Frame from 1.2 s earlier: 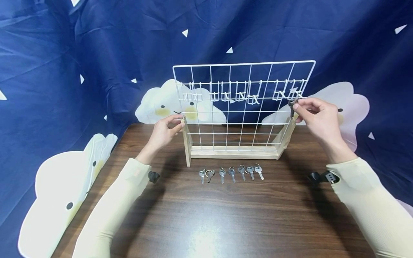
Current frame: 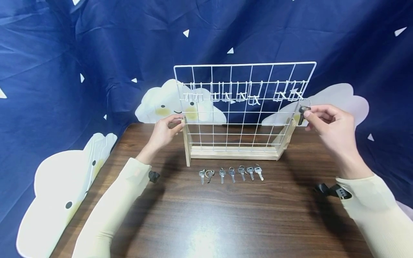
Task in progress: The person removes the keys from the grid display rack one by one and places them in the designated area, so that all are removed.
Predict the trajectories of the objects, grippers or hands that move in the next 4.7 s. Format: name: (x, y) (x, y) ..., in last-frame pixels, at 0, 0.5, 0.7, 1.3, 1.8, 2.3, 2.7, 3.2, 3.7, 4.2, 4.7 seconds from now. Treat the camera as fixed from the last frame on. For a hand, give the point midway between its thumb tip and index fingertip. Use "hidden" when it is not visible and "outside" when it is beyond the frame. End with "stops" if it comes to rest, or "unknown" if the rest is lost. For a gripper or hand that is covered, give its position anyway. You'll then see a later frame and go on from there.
silver key with ring: (302, 114) (295, 124) (291, 129) (284, 138) (278, 148) (276, 155) (272, 161) (269, 167) (267, 172) stops
right hand: (309, 112) (302, 122) (297, 128) (290, 136) (284, 145) (281, 152) (279, 158) (276, 164) (274, 169) stops

